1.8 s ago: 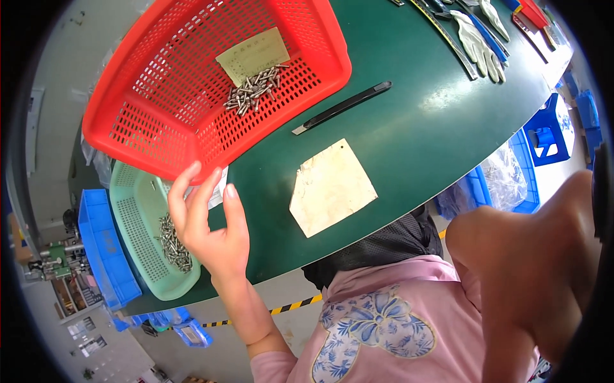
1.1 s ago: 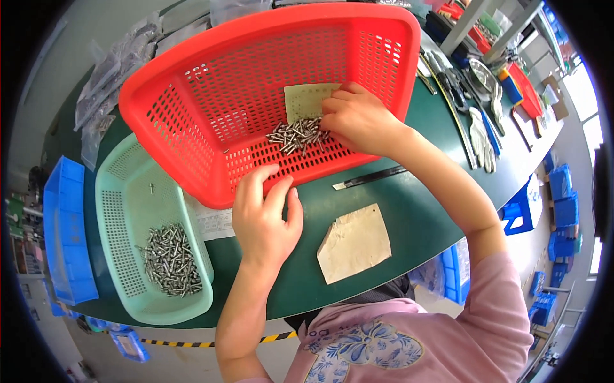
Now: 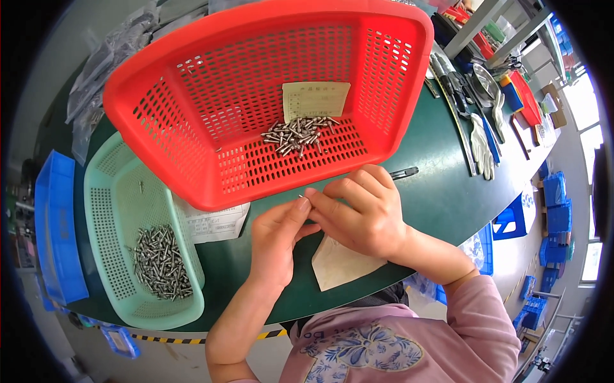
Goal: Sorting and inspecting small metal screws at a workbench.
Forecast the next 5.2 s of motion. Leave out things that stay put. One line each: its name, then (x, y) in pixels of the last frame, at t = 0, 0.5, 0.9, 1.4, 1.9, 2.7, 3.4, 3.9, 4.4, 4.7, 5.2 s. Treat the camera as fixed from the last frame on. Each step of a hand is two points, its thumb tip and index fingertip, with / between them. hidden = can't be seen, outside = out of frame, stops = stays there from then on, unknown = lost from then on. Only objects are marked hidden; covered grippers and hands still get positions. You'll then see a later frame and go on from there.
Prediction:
small bunch of silver screws: (303, 196) (325, 229) (321, 224) (295, 200) (309, 205) (331, 224) (333, 254) (331, 252) (314, 229) stops
left hand: (299, 202)/(317, 202) (318, 221)/(327, 224) (309, 213)/(325, 218) (298, 202)/(309, 197) (303, 210)/(320, 206) (302, 217)/(320, 220) (331, 248)/(341, 232) (329, 245)/(336, 234) (325, 238)/(327, 220) stops
right hand: (323, 211)/(317, 196) (323, 241)/(314, 209) (318, 237)/(317, 207) (309, 159)/(310, 151) (326, 221)/(329, 207) (320, 237)/(317, 206) (324, 272)/(314, 243) (324, 270)/(313, 241) (318, 258)/(312, 241) stops

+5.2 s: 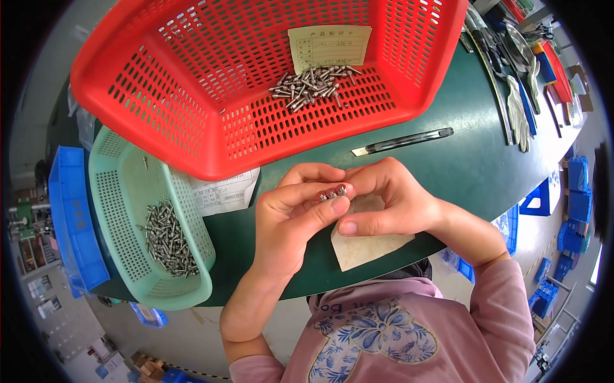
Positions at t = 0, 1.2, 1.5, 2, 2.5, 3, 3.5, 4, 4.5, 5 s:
small bunch of silver screws: (332, 193) (348, 208) (347, 210) (349, 215) (367, 233) (369, 229) (152, 252) hidden hidden hidden
left hand: (341, 206)/(345, 186) (350, 223)/(365, 206) (353, 221)/(367, 208) (360, 220)/(370, 204) (359, 212)/(373, 200) (360, 207)/(371, 196) (160, 241)/(151, 225) (285, 159)/(271, 139) (276, 155)/(270, 144) (275, 150)/(276, 144)
right hand: (338, 231)/(328, 214) (341, 221)/(328, 186) (340, 219)/(329, 179) (344, 212)/(334, 171) (344, 198)/(335, 147) (349, 194)/(335, 148) (354, 156)/(346, 131) (309, 100)/(307, 94) (298, 109)/(288, 97) (290, 117)/(290, 103)

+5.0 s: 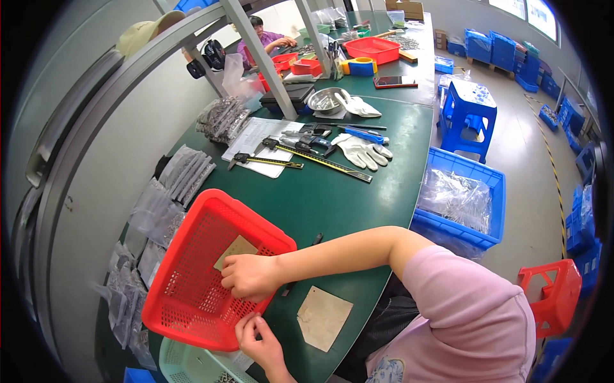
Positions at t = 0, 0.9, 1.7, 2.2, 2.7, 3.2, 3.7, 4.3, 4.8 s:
small bunch of silver screws: hidden hidden (283, 318) (271, 314) (270, 309) (293, 315) (291, 316) (294, 319) (298, 330)
left hand: (256, 318)/(258, 315) (274, 316)/(284, 308) (281, 324)/(290, 315) (274, 315)/(283, 307) (267, 313)/(276, 304) (286, 317)/(294, 312) (266, 325)/(287, 314) (277, 331)/(277, 324) (300, 327)/(290, 319)
right hand: (251, 298)/(245, 292) (244, 312)/(243, 300) (290, 325)/(274, 312) (270, 279)/(262, 279) (281, 305)/(276, 299) (294, 322)/(270, 313) (293, 326)/(276, 312) (295, 332)/(281, 315) (302, 342)/(288, 328)

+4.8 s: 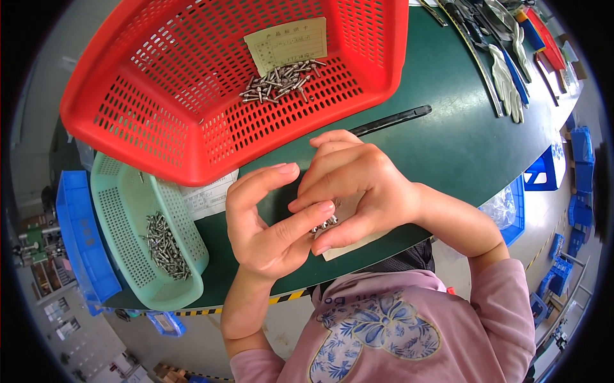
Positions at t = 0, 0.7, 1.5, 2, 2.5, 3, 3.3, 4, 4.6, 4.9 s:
small bunch of silver screws: (324, 224) (324, 223) (324, 204) (323, 207) (321, 212) (344, 233) (338, 227) hidden hidden hidden
left hand: (328, 218)/(328, 204) (325, 217)/(327, 201) (298, 214)/(324, 191) (323, 217)/(337, 202) (326, 212)/(336, 194) (334, 212)/(342, 204) (319, 209)/(328, 201) (240, 208)/(223, 191) (276, 149)/(269, 137) (283, 150)/(276, 133)
right hand: (317, 243)/(310, 210) (317, 243)/(309, 210) (315, 222)/(302, 189) (321, 212)/(300, 182) (324, 204)/(300, 168) (319, 206)/(300, 156) (313, 197)/(295, 156) (316, 93)/(316, 86) (314, 91)/(323, 84) (311, 85)/(319, 79)

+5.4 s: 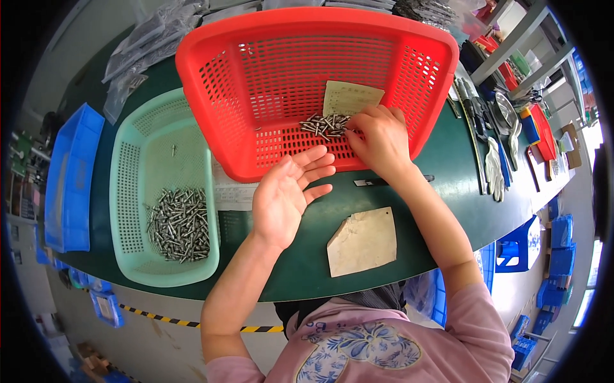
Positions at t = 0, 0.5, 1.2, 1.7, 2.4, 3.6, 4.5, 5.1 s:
small bunch of silver screws: hidden (326, 162) (331, 159) (300, 152) (313, 195) (339, 210) (352, 216) (344, 230)
left hand: (281, 153)/(323, 146) (317, 164)/(330, 167) (322, 156)/(337, 158) (302, 156)/(308, 157) (298, 185)/(315, 182) (332, 210)/(343, 215) (323, 211)/(328, 206) (339, 227)/(350, 211)
right hand: (351, 133)/(353, 127) (338, 156)/(333, 147) (334, 165)/(336, 154) (333, 138)/(338, 131) (322, 211)/(322, 195) (332, 217)/(335, 187) (338, 226)/(342, 195) (337, 248)/(339, 224)

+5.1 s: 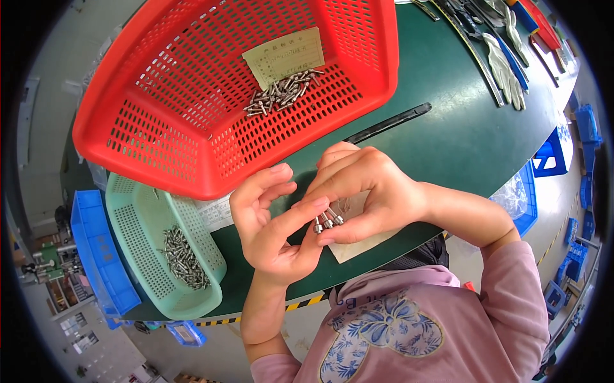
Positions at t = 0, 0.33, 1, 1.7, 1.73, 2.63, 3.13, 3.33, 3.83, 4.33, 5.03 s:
small bunch of silver screws: (328, 219) (329, 216) (330, 232) (319, 222) (320, 222) (330, 213) (327, 212) (326, 215) (345, 226) hidden hidden
left hand: (325, 214)/(322, 200) (306, 212)/(306, 194) (333, 221)/(338, 208) (330, 224)/(330, 197) (329, 222)/(331, 198) (314, 216)/(329, 195) (330, 220)/(341, 203) (332, 219)/(340, 202) (330, 210)/(336, 202) (173, 262)/(157, 254) (307, 155)/(302, 153)
right hand: (326, 241)/(322, 213) (326, 238)/(314, 212) (329, 251)/(303, 223) (329, 249)/(317, 222) (328, 249)/(316, 222) (323, 222)/(306, 193) (324, 211)/(301, 181) (324, 215)/(299, 178) (325, 201)/(295, 158) (319, 89)/(312, 82) (340, 74)/(347, 67)

